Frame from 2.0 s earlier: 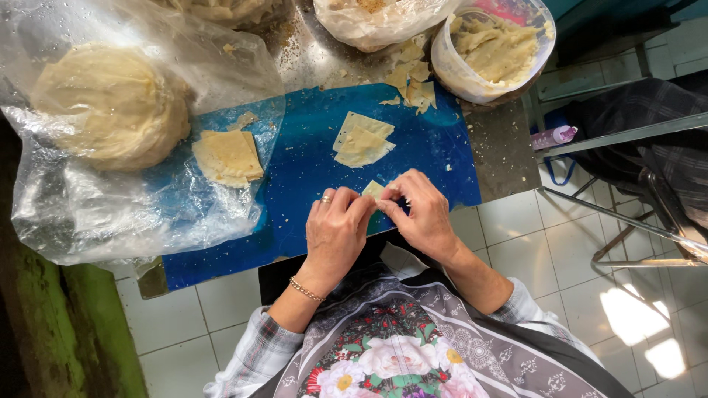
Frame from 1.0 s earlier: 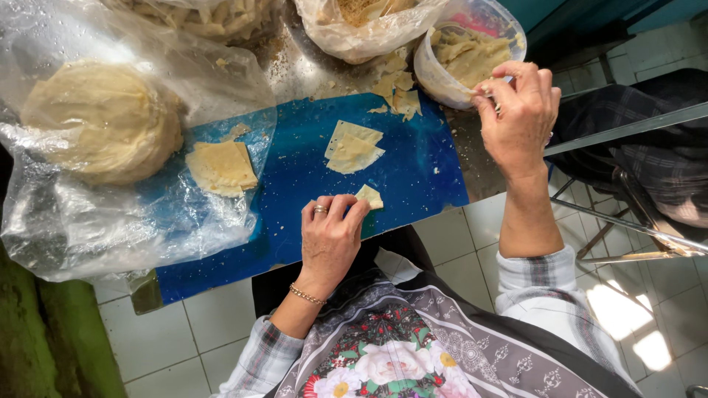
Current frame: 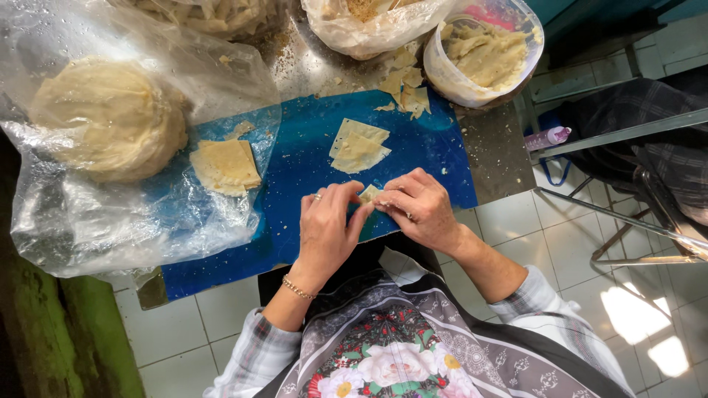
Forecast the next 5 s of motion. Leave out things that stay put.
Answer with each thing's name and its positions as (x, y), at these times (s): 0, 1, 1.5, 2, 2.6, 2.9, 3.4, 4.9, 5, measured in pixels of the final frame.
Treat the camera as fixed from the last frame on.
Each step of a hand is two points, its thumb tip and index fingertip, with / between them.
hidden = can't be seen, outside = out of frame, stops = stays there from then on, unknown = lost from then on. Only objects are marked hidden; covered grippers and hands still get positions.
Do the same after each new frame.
left hand: (367, 205)/(362, 197) (357, 192)/(355, 178) (350, 160)/(343, 151) (336, 160)/(339, 148) (339, 171)/(346, 148) stops
right hand: (382, 205)/(378, 200) (386, 156)/(377, 146) (359, 63)/(346, 50) (481, 89)/(490, 80) (385, 144)/(363, 126) (378, 140)/(354, 123) (399, 125)/(360, 116) (402, 139)/(367, 115) (394, 135)/(360, 115)

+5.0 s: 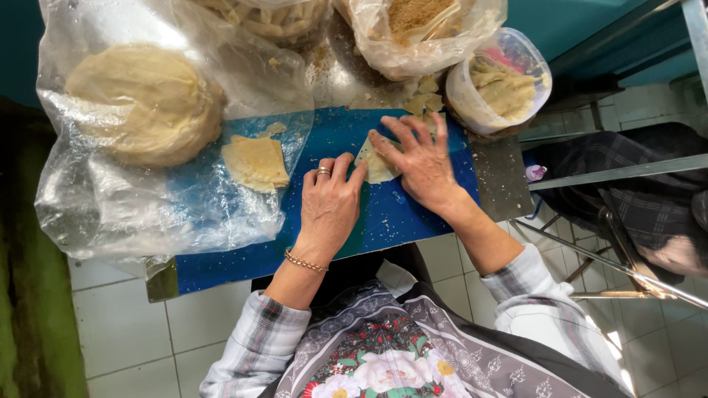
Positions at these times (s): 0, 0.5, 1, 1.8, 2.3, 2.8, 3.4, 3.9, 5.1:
small white plastic spoon: hidden hidden hidden (398, 155) (404, 152) (404, 17) (413, 27) stops
left hand: (352, 185)/(362, 162) (350, 178)/(351, 171) (355, 178)/(350, 179) (361, 177)/(373, 161) (345, 175)/(348, 168) (359, 176)/(348, 172) (353, 176)/(344, 174) stops
right hand: (404, 154)/(375, 131) (433, 23)/(435, 7) (421, 17)/(422, 25) (408, 151)/(404, 146) (417, 158)/(407, 145) (412, 36)/(416, 11) (391, 166)/(401, 158) (383, 169)/(392, 161) (379, 183)/(373, 170)

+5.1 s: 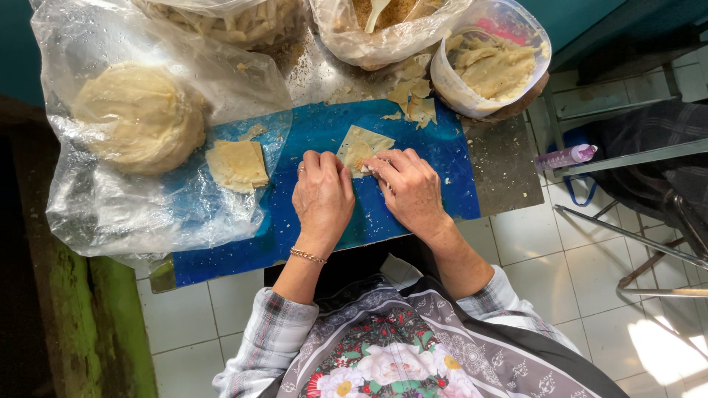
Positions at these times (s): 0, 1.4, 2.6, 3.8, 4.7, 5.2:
thin pastry wrapper piece: (362, 153) (365, 145) (379, 197) (384, 195) (379, 182) hidden
small white plastic spoon: (376, 12) (376, 12) (376, 12) (376, 12) (376, 12) outside
left hand: (347, 170)/(337, 170) (343, 147)/(347, 145) (376, 214)/(378, 207) (374, 206)/(376, 200) (376, 191)/(383, 179) (371, 186)/(374, 176)
right hand: (376, 176)/(367, 163) (384, 151)/(383, 150) (387, 208)/(387, 203) (392, 198)/(393, 194) (390, 196)/(392, 176) outside

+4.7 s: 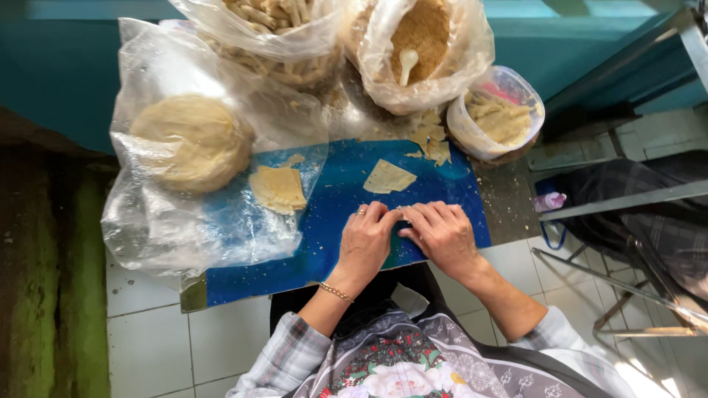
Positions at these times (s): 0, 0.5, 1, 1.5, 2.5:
small white plastic spoon: (407, 65) (405, 56) (404, 51) (402, 66) (396, 172)
left hand: (389, 222)/(397, 211) (386, 217)/(390, 208) (390, 210)/(386, 187) (371, 192)/(369, 183) (368, 197)/(380, 181)
right hand: (404, 227)/(406, 209) outside (423, 54)/(418, 56) (416, 52)/(415, 60) (416, 174)/(407, 162)

